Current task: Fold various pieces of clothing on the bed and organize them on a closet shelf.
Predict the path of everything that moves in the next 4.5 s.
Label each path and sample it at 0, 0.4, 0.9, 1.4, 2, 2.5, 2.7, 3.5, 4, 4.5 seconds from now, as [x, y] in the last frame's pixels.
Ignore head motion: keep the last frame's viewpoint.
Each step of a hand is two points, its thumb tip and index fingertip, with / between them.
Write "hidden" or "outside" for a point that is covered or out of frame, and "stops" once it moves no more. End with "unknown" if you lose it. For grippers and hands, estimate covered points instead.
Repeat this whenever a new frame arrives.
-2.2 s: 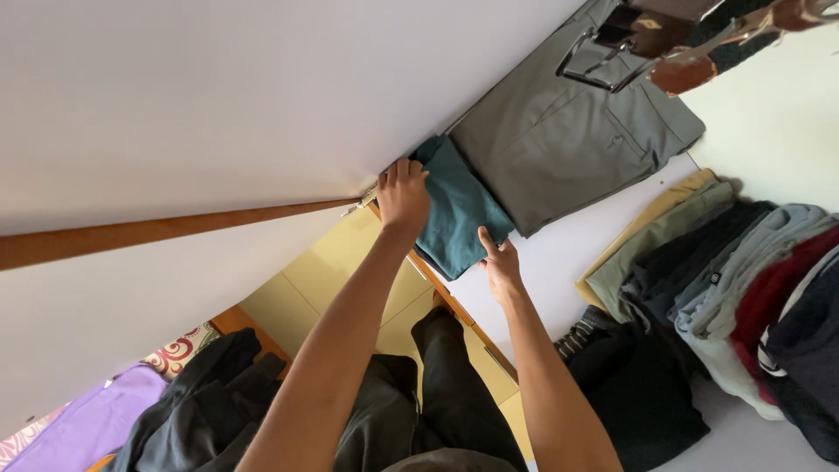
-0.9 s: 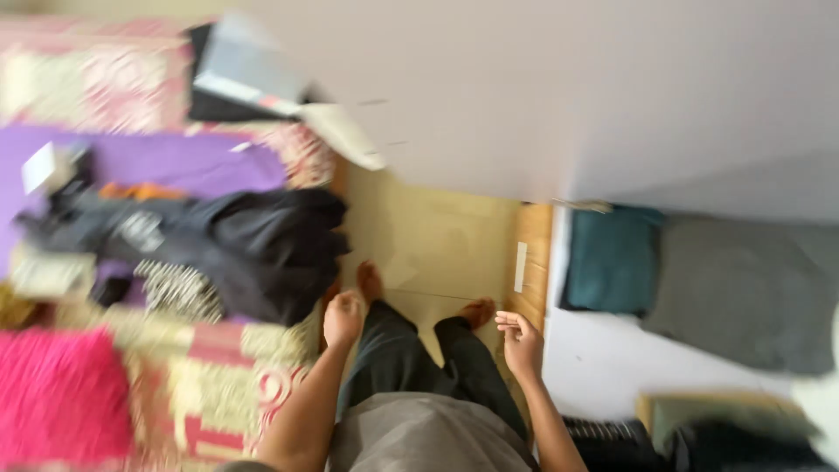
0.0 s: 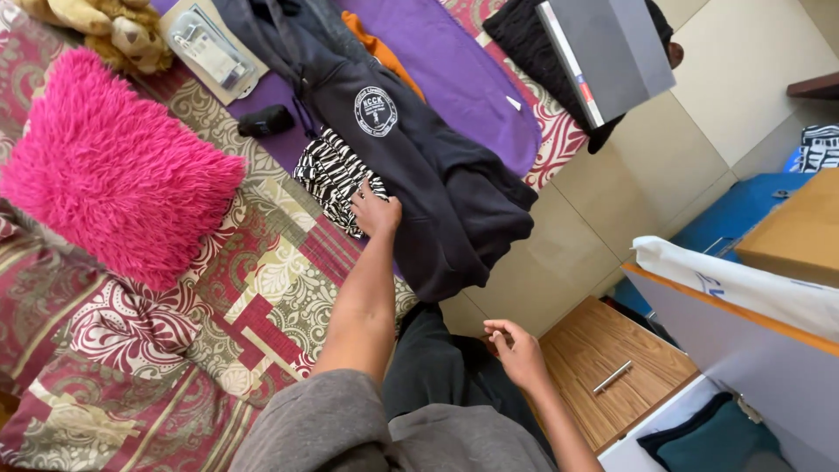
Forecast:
black-and-white patterned garment: [337, 177] [328, 186] [421, 290] [565, 349] outside outside outside outside outside [734, 469]
left hand: [389, 199]/[364, 180] [348, 212]/[339, 202] [391, 327]/[395, 301] [546, 343]/[546, 328] outside outside outside outside/[787, 457] outside/[822, 471] outside
right hand: [497, 332]/[489, 323] [450, 283]/[441, 276] [471, 262]/[439, 258] [601, 348]/[610, 322] outside outside outside outside outside outside

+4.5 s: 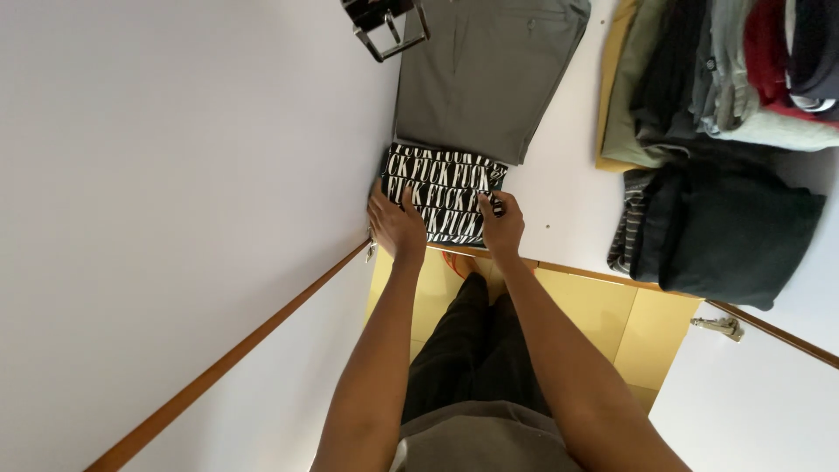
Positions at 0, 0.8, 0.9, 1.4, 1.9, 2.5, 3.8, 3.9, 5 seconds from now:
navy hoodie with white logo: [395, 457] [395, 457] [395, 457] [395, 457] [395, 457] [395, 457] [394, 453] [390, 471] outside
left hand: [406, 188]/[378, 181] [440, 185]/[407, 157] [442, 197]/[409, 170] [436, 239]/[400, 218] [449, 471]/[443, 465] outside outside outside outside
right hand: [481, 198]/[495, 193] [448, 239]/[469, 163] [458, 233]/[479, 165] [493, 324]/[492, 304] [480, 337]/[475, 318] outside outside outside outside

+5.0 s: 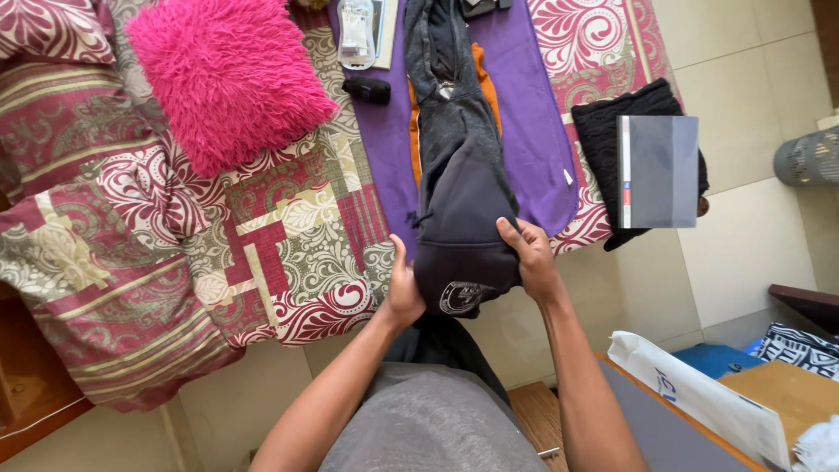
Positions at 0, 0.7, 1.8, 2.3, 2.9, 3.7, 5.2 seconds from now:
navy hoodie with white logo: [467, 236] [511, 241] outside [466, 138] [488, 130] [533, 111] [437, 126]
left hand: [405, 236]/[461, 236] [415, 193]/[409, 190] outside [372, 224]/[392, 218] [446, 219]/[443, 193] [548, 209]/[537, 184] [348, 110]/[324, 108]
right hand: [498, 224]/[483, 233] [600, 263]/[605, 236] outside [542, 256]/[519, 242] [571, 228]/[573, 223] [724, 128]/[709, 139] [447, 230]/[446, 216]

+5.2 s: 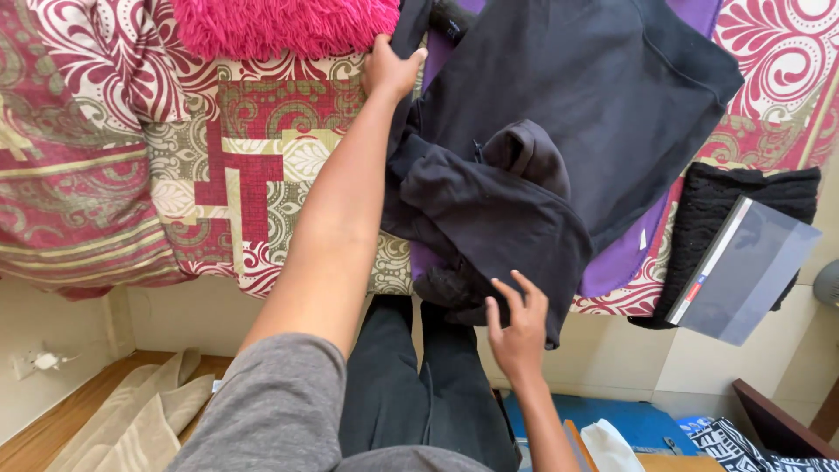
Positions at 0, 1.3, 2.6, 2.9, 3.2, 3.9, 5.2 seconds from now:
navy hoodie with white logo: [537, 144] [593, 151] [549, 169] [549, 160] [545, 168] [558, 163] [525, 156]
left hand: [419, 51]/[387, 31] [476, 114]/[478, 77] [419, 177]/[428, 182] [369, 158]/[392, 152] [394, 196]/[408, 198] [561, 299]/[573, 258] [549, 305]/[549, 278]
right hand: [491, 299]/[498, 281] [527, 200]/[534, 185] [580, 298]/[590, 252] [625, 270]/[627, 269] [619, 283]/[606, 285] [676, 144]/[690, 136] [648, 78]/[640, 74]

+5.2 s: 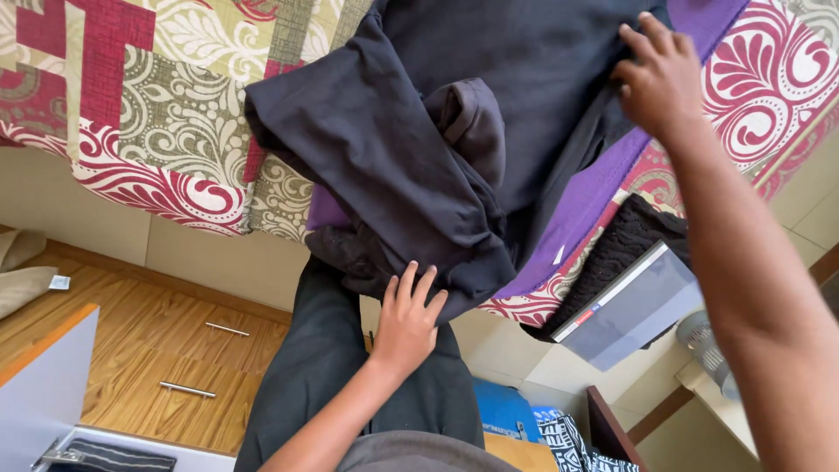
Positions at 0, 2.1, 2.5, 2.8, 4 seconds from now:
navy hoodie with white logo: [459, 131] [468, 124] [483, 119] [482, 106] [507, 121]
left hand: [428, 315]/[438, 286] [340, 183]/[346, 175] [397, 214]/[399, 213] [432, 173]/[426, 145] [408, 242]/[407, 193]
right hand: [626, 87]/[620, 79] outside [647, 52]/[648, 27] [465, 91]/[475, 40] outside

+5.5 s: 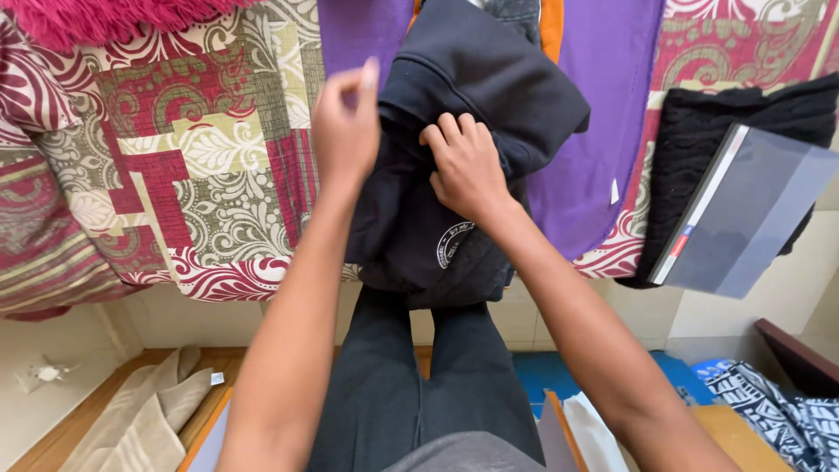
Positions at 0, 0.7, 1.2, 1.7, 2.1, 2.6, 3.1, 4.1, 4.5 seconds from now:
navy hoodie with white logo: [452, 144] [478, 136] [481, 137] [358, 214] [360, 217] [382, 194] [375, 208] [336, 296] outside
left hand: [372, 68]/[365, 78] [468, 23]/[464, 11] [448, 28]/[446, 23] [289, 211]/[280, 201] [355, 164]/[333, 146] [360, 136]/[327, 127] [338, 172]/[300, 161] [274, 187]/[339, 192] outside/[434, 427]
right hand: [437, 170]/[428, 139] [583, 72]/[612, 77] [559, 107]/[604, 79] [379, 294]/[387, 301] [379, 307]/[374, 313] [385, 218]/[448, 219] [383, 230]/[442, 247] [356, 414]/[401, 413] outside

